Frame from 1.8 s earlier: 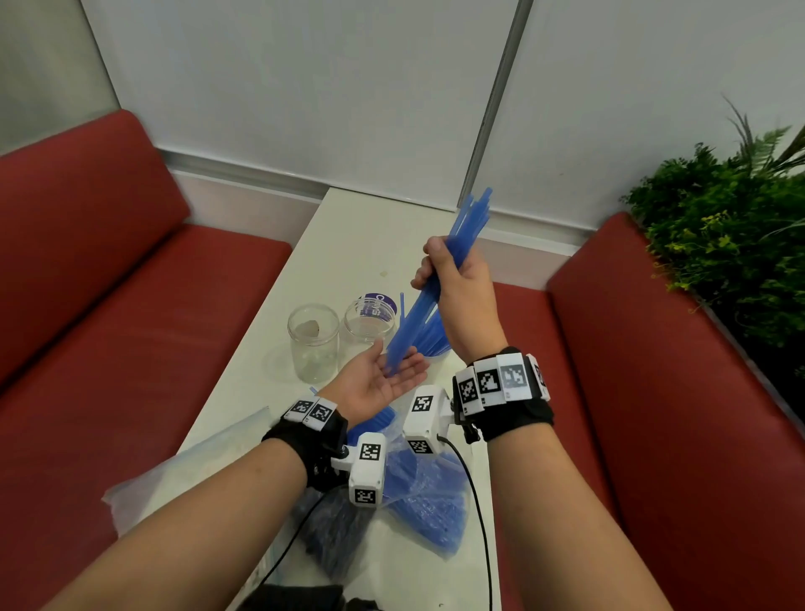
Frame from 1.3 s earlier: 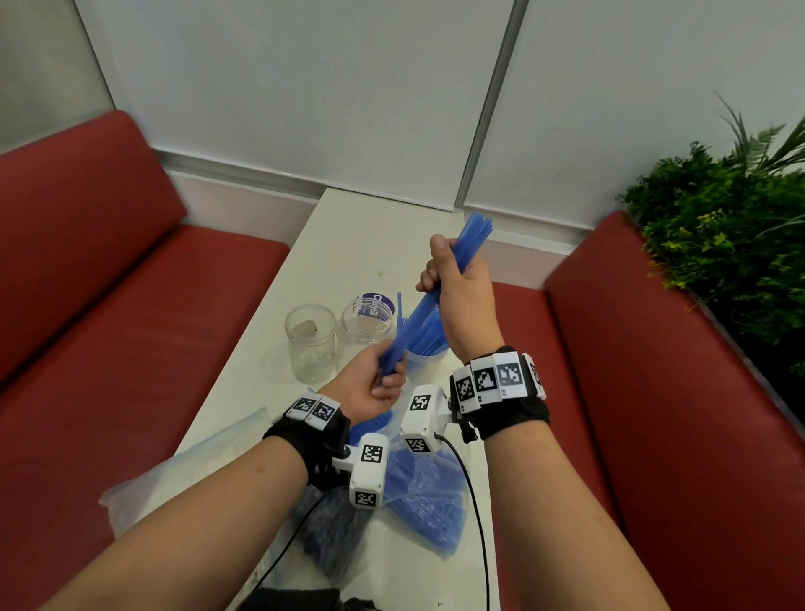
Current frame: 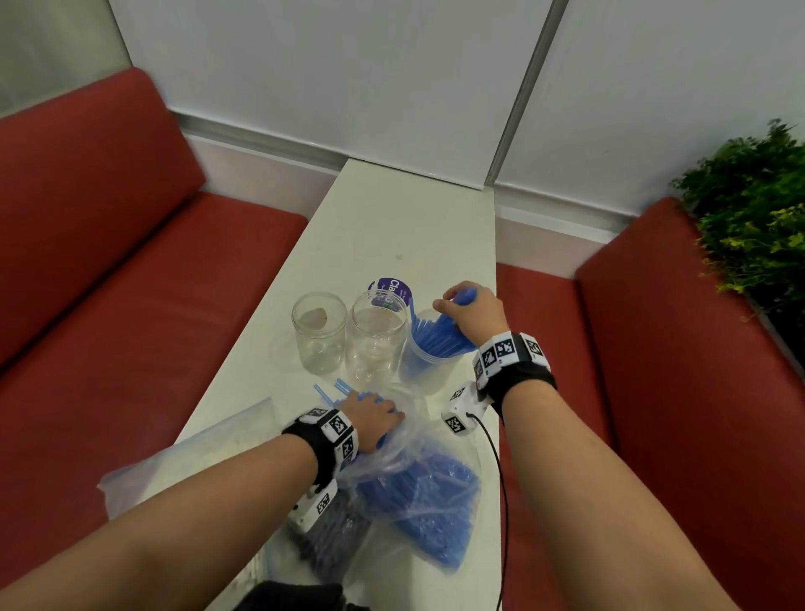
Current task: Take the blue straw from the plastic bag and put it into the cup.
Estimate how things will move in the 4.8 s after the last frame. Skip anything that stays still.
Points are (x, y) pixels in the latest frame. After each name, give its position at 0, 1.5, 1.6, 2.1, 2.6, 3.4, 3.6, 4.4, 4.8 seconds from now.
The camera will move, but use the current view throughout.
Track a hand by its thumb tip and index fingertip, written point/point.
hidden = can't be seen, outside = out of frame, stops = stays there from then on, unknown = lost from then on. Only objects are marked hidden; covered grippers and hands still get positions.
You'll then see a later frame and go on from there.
bunch of blue straws: hidden hidden (387, 422) (391, 391) (442, 342) (460, 317) (466, 327) (454, 319) (449, 331)
left hand: (376, 440)/(397, 410) (381, 392)/(378, 393) (392, 382)/(382, 389) (464, 325)/(427, 349) (376, 316)/(394, 348) (411, 338)/(413, 369) (392, 358)/(394, 376) (342, 458)/(347, 441) (390, 426)/(385, 424)
right hand: (436, 302)/(445, 302) (375, 425)/(375, 437) (370, 418)/(371, 428) (368, 369)/(374, 388) (420, 287)/(429, 325) (440, 286)/(446, 314) (446, 308)/(456, 324) (454, 292)/(460, 303) (447, 295)/(469, 281)

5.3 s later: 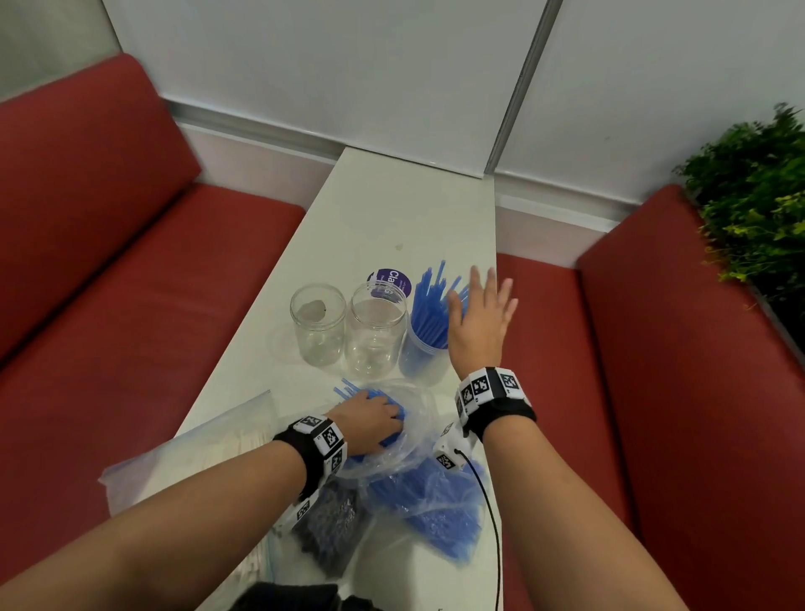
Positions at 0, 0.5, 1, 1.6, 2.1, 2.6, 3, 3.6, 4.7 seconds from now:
bunch of blue straws: hidden hidden (379, 420) (394, 376) (413, 361) (451, 316) (478, 292) (481, 287) (448, 300)
left hand: (385, 439)/(397, 423) (373, 419)/(374, 417) (376, 394)/(372, 389) (448, 289)/(393, 303) (427, 259)/(445, 259) (390, 430)/(402, 389) (408, 406)/(412, 410) (376, 349)/(397, 376) (410, 342)/(418, 363)
right hand: (450, 292)/(474, 270) (450, 299)/(478, 278) (378, 434)/(371, 395) (374, 367)/(389, 396) (388, 352)/(399, 377) (429, 271)/(448, 305) (459, 250)/(476, 290) (480, 234)/(480, 264) (425, 260)/(438, 286)

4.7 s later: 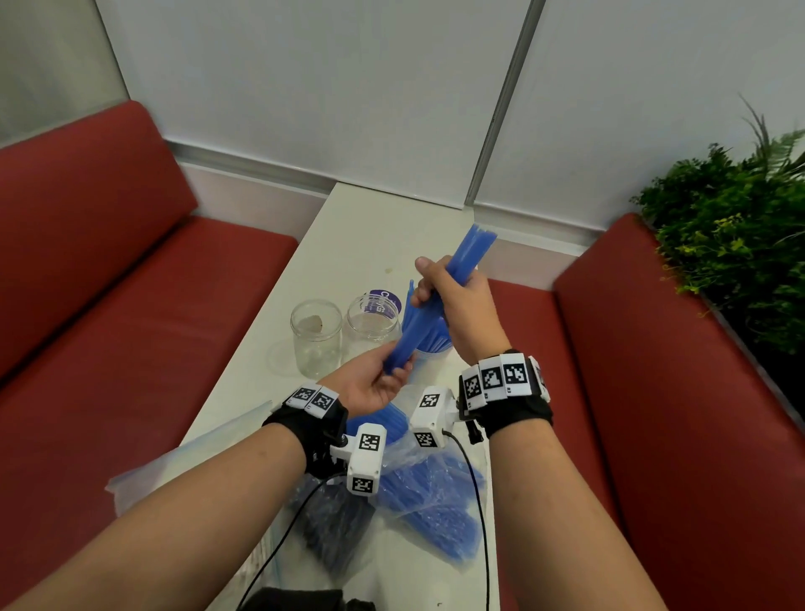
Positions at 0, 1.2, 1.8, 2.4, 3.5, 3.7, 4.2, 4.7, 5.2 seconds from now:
bunch of blue straws: (438, 300) (434, 316) hidden hidden hidden hidden hidden hidden hidden
bunch of blue straws: hidden hidden hidden (397, 413) (461, 305) (459, 310) (453, 313) (450, 312) (444, 308)
left hand: (405, 342)/(413, 360) (385, 415)/(387, 417) (383, 406)/(385, 403) (386, 381)/(384, 385) (417, 351)/(441, 372) (415, 352)/(429, 368) (413, 337)/(422, 350) (402, 336)/(410, 344) (390, 373)/(392, 378)
right hand: (418, 263)/(430, 283) (440, 295)/(443, 290) (439, 313)/(451, 285) (381, 414)/(389, 430) (440, 266)/(455, 299) (435, 274)/(448, 302) (437, 278)/(444, 315) (430, 286)/(434, 317) (444, 303)/(447, 302)

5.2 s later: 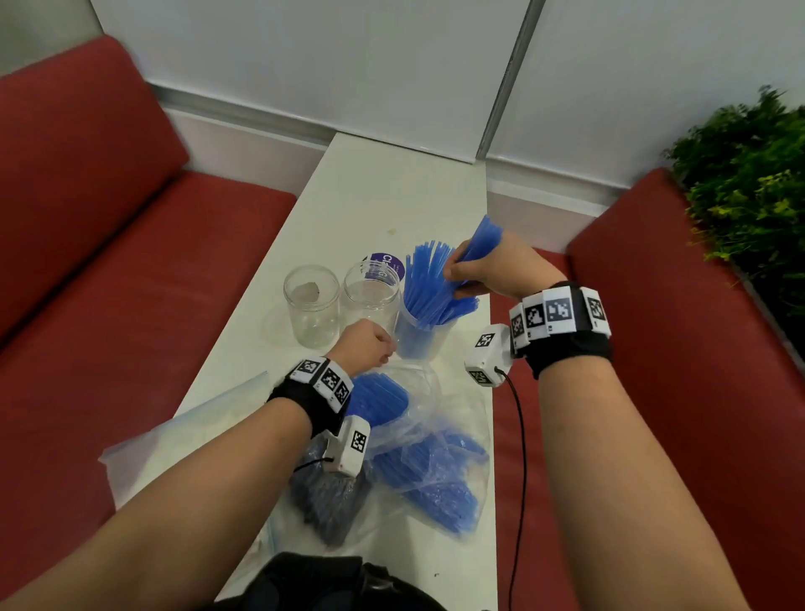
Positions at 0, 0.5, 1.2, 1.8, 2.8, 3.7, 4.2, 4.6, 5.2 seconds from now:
bunch of blue straws: (449, 280) (435, 293) hidden hidden hidden hidden hidden hidden hidden
bunch of blue straws: hidden hidden hidden (389, 389) (467, 280) (467, 245) (455, 269) (456, 276) (438, 290)
left hand: (389, 347)/(391, 353) (384, 407)/(392, 391) (378, 373)/(382, 374) (379, 356)/(380, 356) (395, 212)/(425, 248) (426, 303)/(433, 320) (403, 302)/(404, 313) (395, 355)/(396, 364) (384, 397)/(384, 394)
right hand: (449, 274)/(452, 274) (432, 290)/(435, 293) (420, 299)/(443, 262) (377, 400)/(378, 371) (429, 236)/(451, 273) (420, 213)/(441, 243) (432, 259)/(431, 267) (456, 262)/(457, 264) (435, 274)/(446, 271)

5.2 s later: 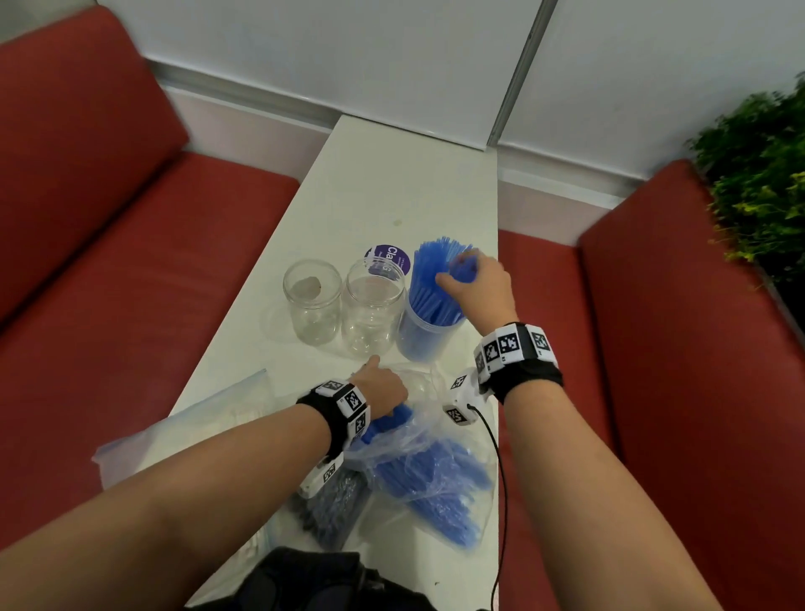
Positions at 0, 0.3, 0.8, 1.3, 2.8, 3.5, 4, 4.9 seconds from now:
bunch of blue straws: hidden hidden hidden (402, 380) (483, 231) (457, 290) (467, 270) hidden
left hand: (386, 401)/(386, 397) (384, 381)/(388, 384) (377, 390)/(377, 381) (394, 356)/(386, 348) (439, 297)/(444, 314) (398, 337)/(406, 348) (394, 418)/(414, 390) (387, 399)/(387, 399)
right hand: (443, 276)/(455, 272) (431, 270)/(446, 245) (453, 299)/(452, 265) (373, 380)/(386, 395) (423, 215)/(449, 250) (453, 274)/(454, 275) (471, 252)/(469, 254) (452, 257)/(454, 228)

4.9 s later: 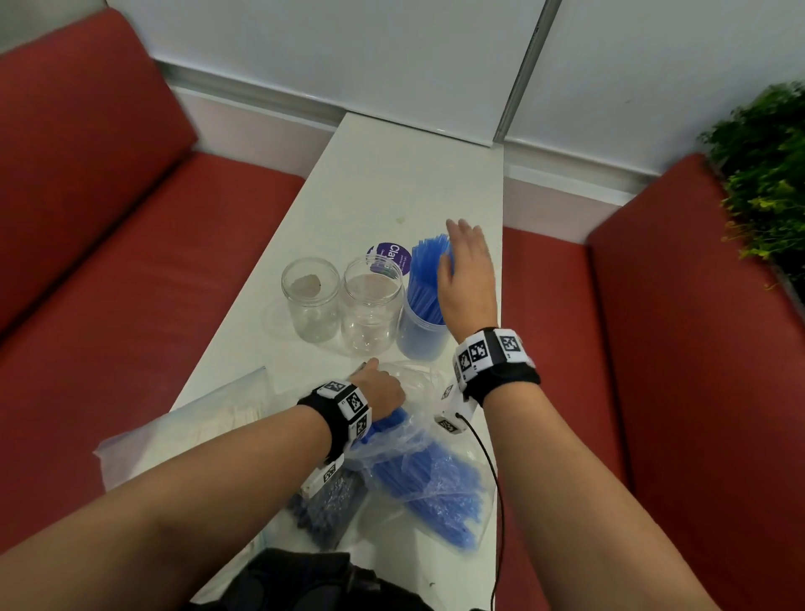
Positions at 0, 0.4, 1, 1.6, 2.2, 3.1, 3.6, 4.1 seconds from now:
bunch of blue straws: hidden hidden hidden (427, 311) (458, 230) (457, 246) (449, 269) (465, 259)
left hand: (384, 398)/(385, 398) (376, 385)/(380, 384) (381, 337)/(381, 343) (380, 140)/(430, 183) (425, 310)/(448, 328) (414, 299)/(414, 323) (395, 304)/(398, 323) (411, 377)/(411, 379)
right hand: (448, 254)/(450, 225) (419, 285)/(448, 256) (363, 382)/(372, 387) (384, 268)/(413, 308) (390, 208)/(413, 224) (403, 240)/(418, 270) (422, 261)/(427, 271) (460, 249)/(462, 251)

